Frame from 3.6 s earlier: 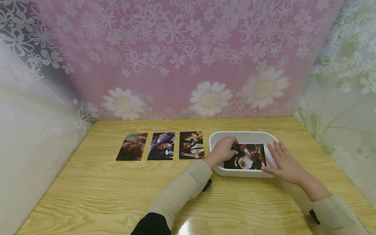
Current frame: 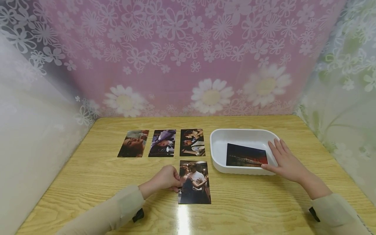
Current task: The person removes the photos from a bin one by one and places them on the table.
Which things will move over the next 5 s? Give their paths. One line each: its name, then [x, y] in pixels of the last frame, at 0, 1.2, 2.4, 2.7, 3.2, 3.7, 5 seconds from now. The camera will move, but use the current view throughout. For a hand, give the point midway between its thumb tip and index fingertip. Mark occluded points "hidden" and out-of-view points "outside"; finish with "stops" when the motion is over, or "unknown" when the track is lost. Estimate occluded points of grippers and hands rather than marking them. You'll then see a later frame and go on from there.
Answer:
left hand: [184, 184] [218, 144] [249, 153] [245, 154] [242, 155] [242, 153] [241, 143]

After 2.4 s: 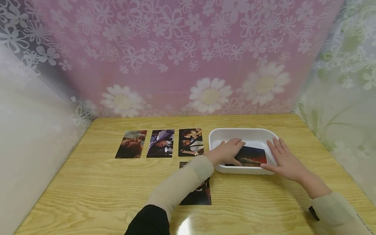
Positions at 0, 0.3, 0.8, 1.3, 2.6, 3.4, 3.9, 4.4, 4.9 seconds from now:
dark blue and red dusk photo: [246, 157] [246, 156] [246, 156] [246, 154] [244, 150] [240, 127] [205, 136] [166, 166] [156, 177]
left hand: [248, 153] [244, 154] [241, 154] [241, 153] [240, 143] [227, 128] [194, 145] [157, 172] [148, 184]

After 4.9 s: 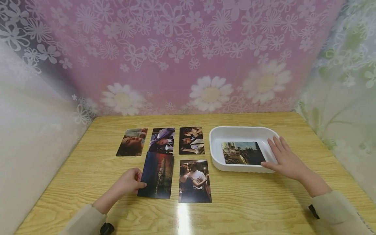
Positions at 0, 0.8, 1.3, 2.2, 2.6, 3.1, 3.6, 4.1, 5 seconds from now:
left hand: [148, 182] [148, 182] [148, 184] [208, 147] [232, 141] [247, 139] [248, 147] [242, 153] [241, 152]

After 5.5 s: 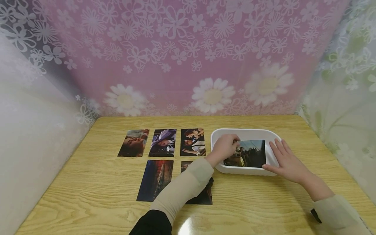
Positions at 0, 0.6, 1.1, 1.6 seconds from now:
outdoor photo with sky and trees: [245, 153] [205, 131] [137, 158] [124, 173]
left hand: [244, 142] [192, 127] [128, 157] [116, 173]

